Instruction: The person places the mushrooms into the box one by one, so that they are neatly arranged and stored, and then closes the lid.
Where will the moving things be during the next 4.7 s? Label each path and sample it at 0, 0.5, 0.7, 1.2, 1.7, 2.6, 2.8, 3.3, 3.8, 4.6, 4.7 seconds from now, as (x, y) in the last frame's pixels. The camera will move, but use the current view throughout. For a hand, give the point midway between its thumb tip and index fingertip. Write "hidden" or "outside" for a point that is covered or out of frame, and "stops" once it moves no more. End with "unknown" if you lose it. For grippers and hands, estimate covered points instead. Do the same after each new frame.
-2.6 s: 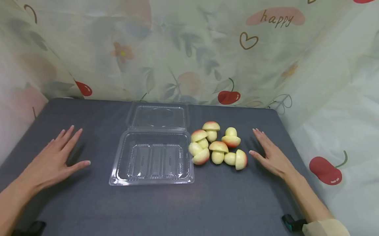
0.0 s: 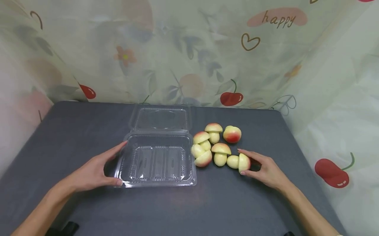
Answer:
yellow toy mushroom with red-tipped cap: (240, 163) (243, 161) (245, 160) (240, 152) (230, 150) (209, 150) (205, 151) (191, 152) (183, 152) (168, 154) (165, 156)
right hand: (238, 161) (242, 160) (243, 159) (238, 152) (229, 150) (209, 150) (204, 150) (191, 152) (183, 152) (168, 153) (166, 154)

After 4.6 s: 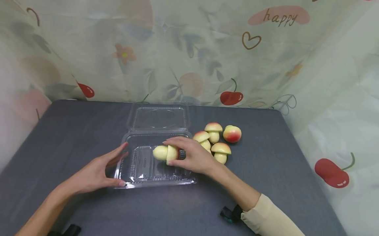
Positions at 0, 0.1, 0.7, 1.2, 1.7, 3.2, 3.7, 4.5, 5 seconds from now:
yellow toy mushroom with red-tipped cap: (167, 154) (164, 155) (155, 161) (146, 168) (143, 169) (146, 159) stops
right hand: (167, 153) (165, 154) (154, 160) (147, 164) (143, 165) (171, 146) (190, 139) (212, 131) (224, 127)

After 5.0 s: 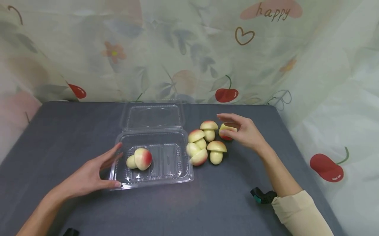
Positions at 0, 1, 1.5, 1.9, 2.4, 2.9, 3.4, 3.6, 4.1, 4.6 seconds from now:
yellow toy mushroom with red-tipped cap: (227, 132) (227, 132) (227, 132) (228, 131) (230, 130) (230, 128) (228, 129) (225, 128) (218, 131) (203, 138)
right hand: (219, 125) (225, 124) (223, 126) (224, 128) (226, 127) (226, 125) (224, 126) (221, 126) (215, 130) (201, 137)

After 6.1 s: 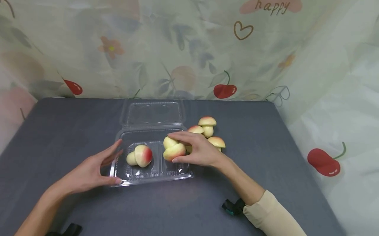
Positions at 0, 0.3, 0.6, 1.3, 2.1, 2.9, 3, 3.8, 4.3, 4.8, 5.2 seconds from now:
yellow toy mushroom with red-tipped cap: (174, 149) (169, 152) (164, 155) (159, 160) (155, 163) stops
right hand: (172, 148) (168, 150) (162, 153) (157, 156) (153, 158) (162, 146) (164, 145) (182, 142) (197, 139) (209, 140) (214, 142)

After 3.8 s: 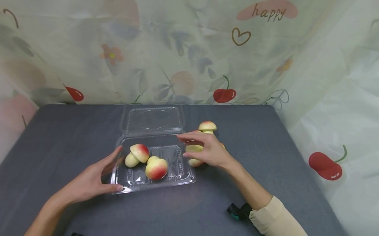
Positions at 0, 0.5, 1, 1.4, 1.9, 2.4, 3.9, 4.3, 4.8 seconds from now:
yellow toy mushroom with red-tipped cap: (215, 151) (215, 151) (215, 151) (215, 151) (215, 151) (215, 152) (218, 148) (215, 147) (207, 147)
right hand: (182, 146) (197, 144) (209, 144) (214, 147) (217, 149) (215, 151) (217, 148) (214, 146) (207, 145)

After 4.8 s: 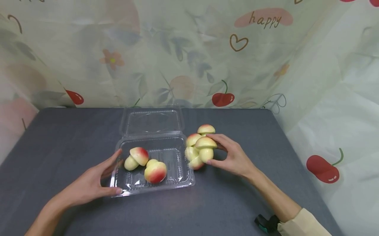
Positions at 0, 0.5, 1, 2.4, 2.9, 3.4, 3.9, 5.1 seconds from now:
yellow toy mushroom with red-tipped cap: (206, 149) (198, 149) (190, 152) (175, 162) (172, 167) (171, 168) (172, 169) (175, 170)
right hand: (206, 148) (199, 148) (190, 151) (175, 162) (172, 167) (171, 167) (171, 166) (187, 154)

